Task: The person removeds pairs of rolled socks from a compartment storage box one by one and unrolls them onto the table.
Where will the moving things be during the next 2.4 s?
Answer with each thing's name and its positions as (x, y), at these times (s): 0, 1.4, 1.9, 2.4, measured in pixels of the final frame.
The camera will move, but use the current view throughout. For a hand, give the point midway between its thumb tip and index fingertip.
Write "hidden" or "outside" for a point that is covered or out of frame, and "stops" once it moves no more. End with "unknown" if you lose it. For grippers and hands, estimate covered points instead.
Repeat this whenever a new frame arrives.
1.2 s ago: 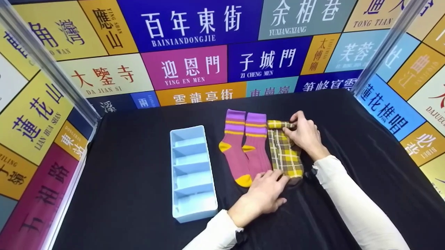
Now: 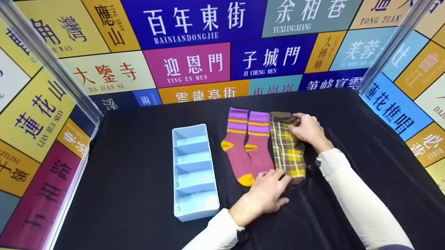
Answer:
yellow and brown plaid sock: (290, 147) (299, 145) (300, 146) (305, 145)
right hand: (295, 116) (311, 118) (310, 140) (321, 139)

